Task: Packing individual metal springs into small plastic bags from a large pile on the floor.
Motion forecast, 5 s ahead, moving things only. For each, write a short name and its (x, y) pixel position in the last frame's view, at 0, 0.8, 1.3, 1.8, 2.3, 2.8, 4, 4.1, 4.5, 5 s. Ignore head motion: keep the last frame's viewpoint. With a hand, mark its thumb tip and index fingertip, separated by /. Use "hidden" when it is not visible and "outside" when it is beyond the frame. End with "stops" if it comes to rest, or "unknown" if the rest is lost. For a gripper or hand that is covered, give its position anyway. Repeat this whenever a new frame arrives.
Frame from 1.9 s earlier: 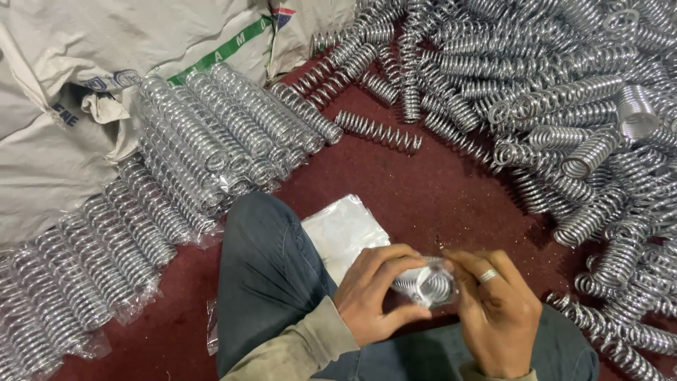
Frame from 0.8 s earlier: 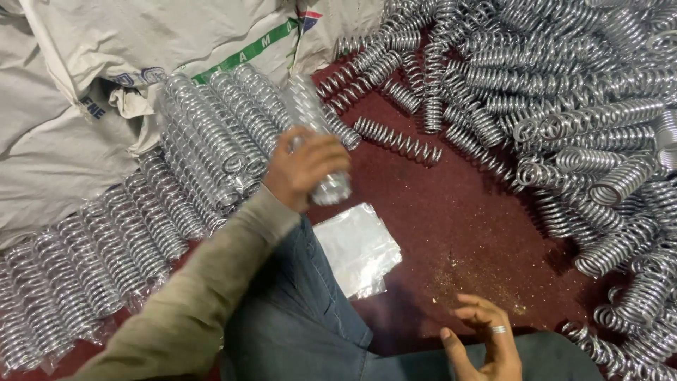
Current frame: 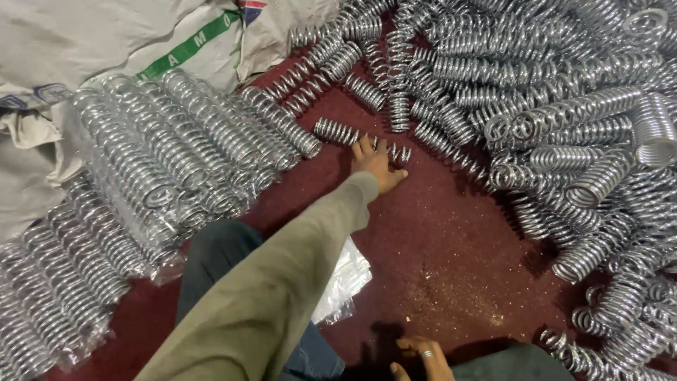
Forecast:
silver coil spring: (362, 141) (418, 300) (397, 307) (396, 311) (390, 317) (399, 320) (399, 320) (399, 320) (401, 301) (405, 296)
small clear plastic bag: hidden hidden hidden hidden (316, 224) outside (379, 379) outside (397, 319) (425, 299)
left hand: (401, 171)/(382, 142) (364, 236)/(363, 240) (320, 226)/(308, 211) (302, 217)/(309, 204) (302, 209)/(313, 210) (355, 357)/(383, 346) (381, 313)/(382, 329) (391, 300)/(391, 308) (384, 277)/(382, 291) (370, 285)/(368, 285)
right hand: (394, 364)/(398, 344) (392, 301)/(411, 279) (371, 311)/(385, 293) (377, 322)/(411, 279) (382, 327)/(420, 282) (417, 360)/(411, 355) (419, 339)/(414, 346) (433, 315)/(425, 319) (412, 299)/(405, 289) (403, 304)/(408, 295)

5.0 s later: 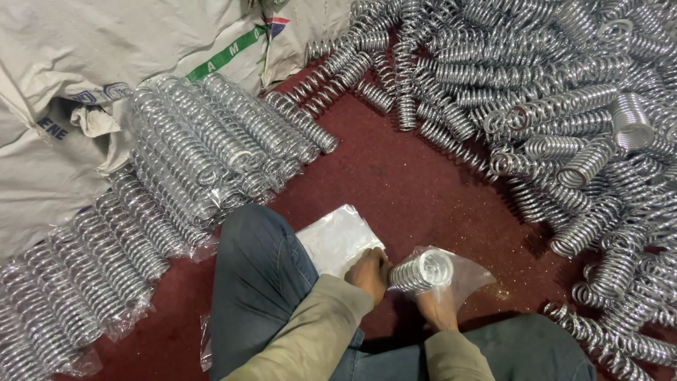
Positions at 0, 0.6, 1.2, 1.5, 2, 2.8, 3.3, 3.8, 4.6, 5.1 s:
silver coil spring: (420, 272) (414, 248) (411, 322) (418, 337) (238, 103) (224, 108) stops
small clear plastic bag: (439, 273) (423, 234) (411, 322) (417, 337) (238, 104) (224, 108) stops
silver coil spring: (587, 224) (587, 224) (587, 224) (587, 224) (587, 224) (595, 222) (492, 262) (420, 267) (427, 263) (427, 263)
small clear plastic bag: hidden hidden hidden hidden hidden hidden (341, 245) (324, 199) (414, 344) (417, 304)
left hand: (386, 266)/(385, 266) (408, 293)/(397, 266) (426, 319)/(428, 318) (434, 347)/(432, 319) (265, 151)/(277, 117) (302, 213)/(298, 208) (339, 232)/(318, 212) (312, 194)/(321, 188) (413, 313)/(414, 310) (420, 259)/(419, 268)
right hand: (419, 279)/(422, 274) (393, 312)/(408, 276) (414, 320)/(417, 317) (430, 337)/(416, 291) (429, 326)/(434, 311) (560, 238)/(582, 239) (434, 284)/(448, 259) (392, 275)/(401, 267) (436, 309)/(436, 315) (452, 281)/(446, 284)

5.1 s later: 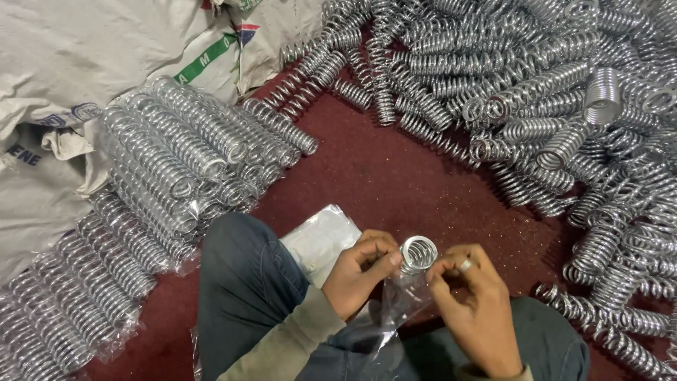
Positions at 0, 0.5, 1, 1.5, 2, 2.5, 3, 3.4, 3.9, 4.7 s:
silver coil spring: (410, 258) (407, 259) (410, 254) (405, 258) (413, 258) (402, 281) (389, 295) (316, 285) (130, 227) (129, 232)
small clear plastic bag: (400, 302) (405, 263) (406, 258) (407, 253) (420, 253) (402, 281) (389, 295) (316, 286) (129, 227) (129, 232)
silver coil spring: outside outside outside outside outside outside outside hidden hidden (573, 267)
left hand: (398, 256)/(399, 266) (382, 261)/(380, 262) (369, 245)/(369, 251) (380, 256)/(376, 247) (392, 288)/(394, 252) (402, 325)/(392, 274) (428, 328)/(428, 307) (318, 297)/(307, 268) (146, 227)/(97, 223) (300, 239)/(297, 228)
right hand: (432, 275)/(427, 279) (420, 267)/(414, 260) (404, 271)/(417, 262) (421, 232)/(426, 238) (416, 290)/(413, 288) (419, 293)/(415, 278) (424, 317)/(420, 274) (346, 337)/(331, 297) (499, 228)/(505, 209) (535, 255)/(540, 256)

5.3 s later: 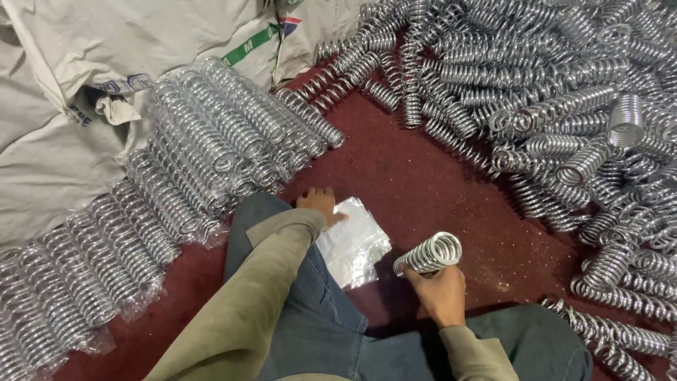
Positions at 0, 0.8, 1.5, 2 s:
small clear plastic bag: (347, 238) (401, 295) (419, 304) (403, 249)
left hand: (342, 207)/(327, 196) (380, 243)/(414, 240) (427, 245)/(428, 250) (405, 253)/(399, 263)
right hand: (400, 267)/(417, 282) (453, 249)/(444, 254) (460, 267)/(456, 273) (434, 246)/(431, 249)

